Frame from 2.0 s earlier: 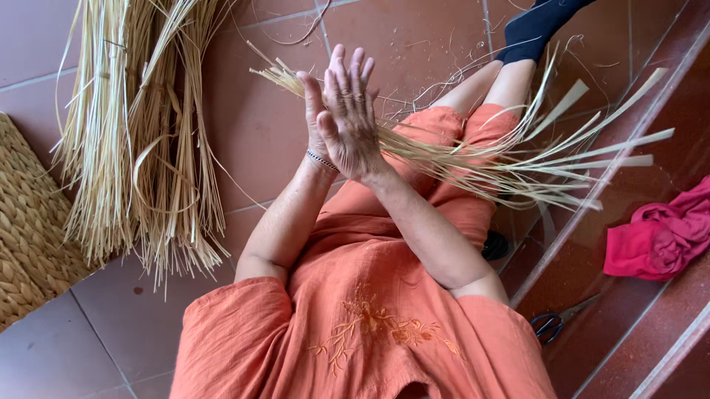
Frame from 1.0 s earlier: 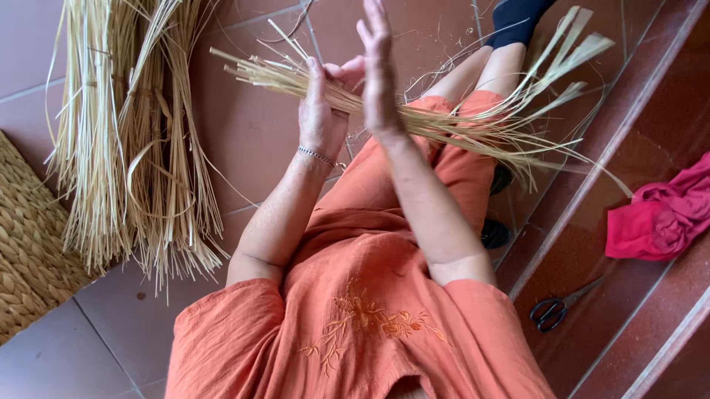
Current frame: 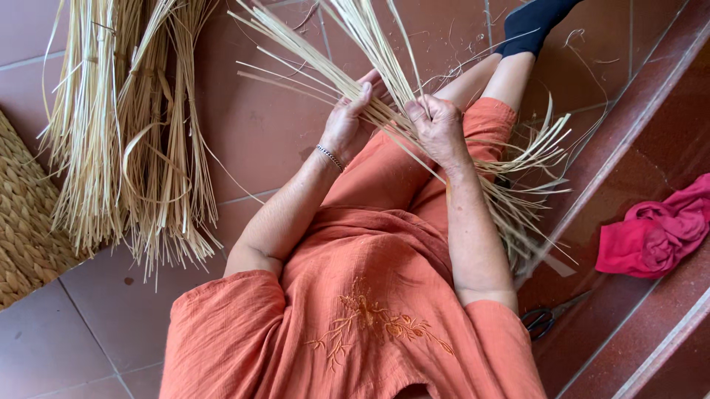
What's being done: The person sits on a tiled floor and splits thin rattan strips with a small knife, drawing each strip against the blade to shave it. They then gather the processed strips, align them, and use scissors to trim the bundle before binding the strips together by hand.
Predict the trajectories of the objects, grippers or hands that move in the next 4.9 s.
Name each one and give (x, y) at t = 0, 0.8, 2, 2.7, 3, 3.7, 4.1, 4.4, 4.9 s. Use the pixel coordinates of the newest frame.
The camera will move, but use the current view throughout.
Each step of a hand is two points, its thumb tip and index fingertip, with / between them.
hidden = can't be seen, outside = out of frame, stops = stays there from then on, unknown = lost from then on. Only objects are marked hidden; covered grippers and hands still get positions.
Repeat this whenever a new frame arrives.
loose bundle of pale rattan strips: (413, 122) (410, 134) (384, 134) (387, 125) (385, 118) (375, 104) (349, 89) (356, 93) (338, 94)
left hand: (367, 84)/(383, 70) (334, 87)/(375, 81) (316, 85)/(364, 68) (335, 70)/(367, 67) (312, 46)/(345, 37) (389, 89)/(417, 79) (354, 93)/(411, 81) (344, 85)/(385, 85) (330, 87)/(376, 67)
right hand: (403, 100)/(412, 117) (361, 84)/(380, 55) (337, 88)/(351, 51) (368, 73)/(374, 29) (406, 166)/(421, 104) (400, 131)/(408, 136) (385, 102)/(418, 65) (371, 95)/(393, 63) (352, 107)/(371, 62)

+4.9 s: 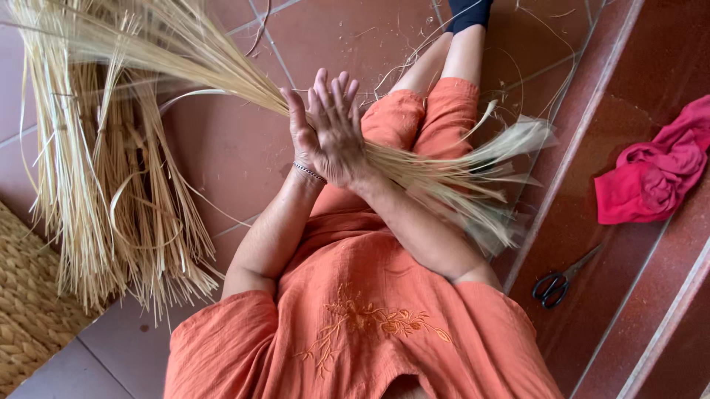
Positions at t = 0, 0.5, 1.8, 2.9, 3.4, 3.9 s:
loose bundle of pale rattan strips: (294, 109) (301, 109) (323, 90) (343, 89) (325, 96) (322, 95)
single thin rattan strip: hidden hidden hidden (385, 104) (436, 43) (281, 95)
left hand: (283, 104)/(327, 74) (288, 97)/(327, 71) (370, 118)/(371, 80) (390, 122)/(388, 92) (372, 113)/(371, 84) (379, 117)/(376, 96)
right hand: (308, 118)/(319, 70) (308, 114)/(311, 70) (384, 127)/(383, 121) (406, 87)/(408, 89) (427, 86)/(421, 86) (393, 127)/(395, 117)

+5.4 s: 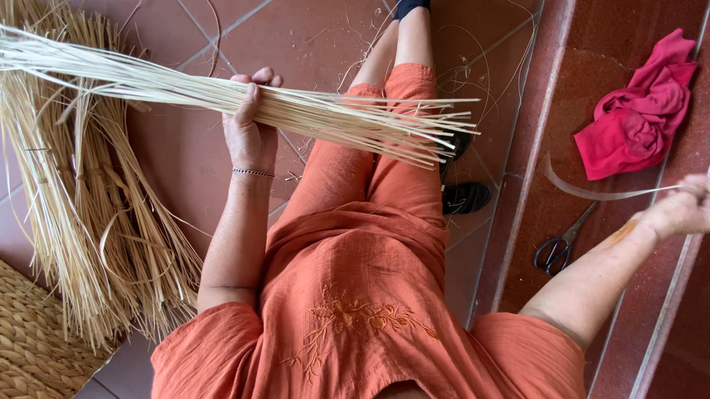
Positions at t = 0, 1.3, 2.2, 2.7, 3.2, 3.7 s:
loose bundle of pale rattan strips: (216, 95) (295, 97) (306, 93) (299, 85) (300, 92) (319, 86)
left hand: (253, 89)/(244, 81) (357, 95)/(370, 91) (311, 87)/(359, 51) (306, 86)/(344, 61) (323, 71)/(349, 50) (262, 58)/(279, 45)
right hand: (707, 169)/outside (385, 148)/(414, 110) (340, 101)/(350, 65) (325, 115)/(330, 69) (345, 110)/(367, 60) (404, 128)/(419, 122)

